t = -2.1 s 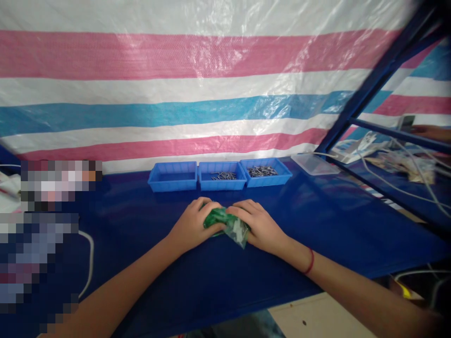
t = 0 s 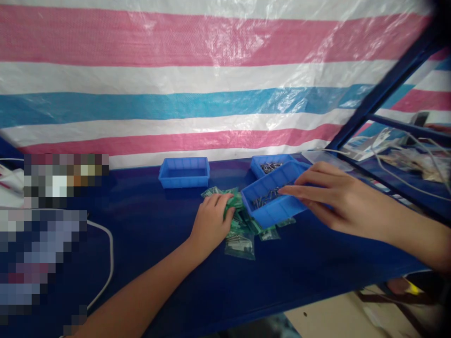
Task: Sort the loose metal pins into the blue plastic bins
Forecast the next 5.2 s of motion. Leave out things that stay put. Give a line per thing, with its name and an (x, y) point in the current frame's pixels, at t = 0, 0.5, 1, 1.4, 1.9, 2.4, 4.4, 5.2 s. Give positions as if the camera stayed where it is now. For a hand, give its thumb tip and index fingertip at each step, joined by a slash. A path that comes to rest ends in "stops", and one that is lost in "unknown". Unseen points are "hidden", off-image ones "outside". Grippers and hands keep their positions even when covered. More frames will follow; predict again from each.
blue plastic bin: (278, 194) (260, 192) (273, 186) (284, 181) (232, 138) (226, 156) (230, 168) (230, 168)
blue plastic bin: (271, 166) (271, 166) (271, 166) (271, 166) (271, 166) (271, 166) hidden (256, 179)
bunch of loose metal pins: (266, 198) (258, 206) (251, 213) (245, 218) stops
bunch of loose metal pins: (271, 167) (271, 167) (271, 167) (271, 167) (271, 167) (271, 167) hidden (251, 187)
left hand: (233, 210)/(235, 200) (259, 249)/(250, 205) (256, 248)/(255, 222) (255, 240)/(256, 220) (250, 231)/(240, 200) (253, 233)/(242, 205) (231, 217)/(232, 191) (249, 251)/(236, 195)
right hand: (299, 202)/(278, 197) (253, 218)/(257, 224) unknown

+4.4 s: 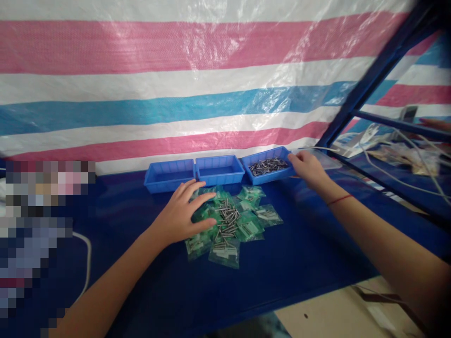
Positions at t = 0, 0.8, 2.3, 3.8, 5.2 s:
blue plastic bin: hidden (228, 185) (236, 186) (281, 149) (268, 165)
bunch of loose metal pins: hidden (227, 191) (229, 207) (222, 208) (222, 208)
left hand: (212, 221)/(214, 194) (229, 255)/(217, 198) (226, 241)/(223, 206) (213, 201)/(215, 180) (195, 187)/(188, 177)

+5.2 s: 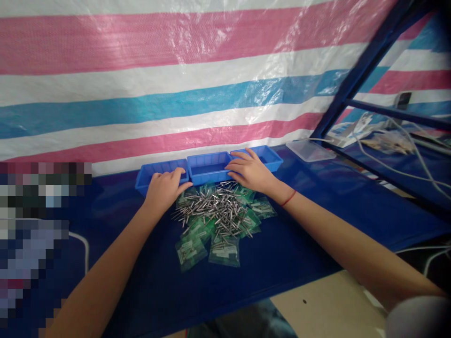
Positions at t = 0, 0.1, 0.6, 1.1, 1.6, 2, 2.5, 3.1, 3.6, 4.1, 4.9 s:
bunch of loose metal pins: (215, 204) (215, 204) (215, 204) (215, 204) (215, 204) (215, 204) (215, 206) (216, 208) (226, 204) stops
small green plastic bag: (263, 209) (263, 209) (263, 209) (263, 209) (263, 209) (263, 209) (263, 209) (263, 209) (263, 209) (260, 206) (208, 193)
left hand: (190, 184)/(183, 175) (187, 184)/(181, 179) (187, 185)/(185, 181) (188, 184)/(185, 178) (197, 181)/(195, 174) (197, 182)/(195, 173) (222, 242)/(214, 206) (213, 217)/(205, 195) (229, 269)/(227, 213) (231, 241)/(223, 204) (207, 197)/(206, 200)
right hand: (231, 176)/(226, 170) (231, 174)/(226, 174) (234, 176)/(226, 177) (233, 178)/(226, 171) (245, 174)/(244, 172) (245, 174)/(242, 166) (216, 226)/(208, 201) (215, 186)/(209, 183) (247, 197)/(240, 189) (271, 211)/(263, 205) (209, 198)/(218, 201)

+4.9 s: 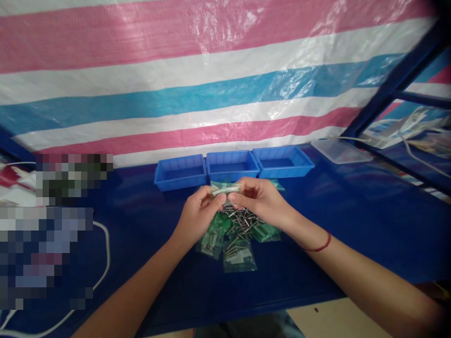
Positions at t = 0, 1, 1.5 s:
small green plastic bag: (226, 191) (229, 199) (173, 172)
left hand: (226, 196)/(224, 198) (234, 212)/(235, 189) (179, 176)/(176, 170)
right hand: (229, 197)/(237, 200) (238, 192)/(237, 186) (233, 205)/(229, 195)

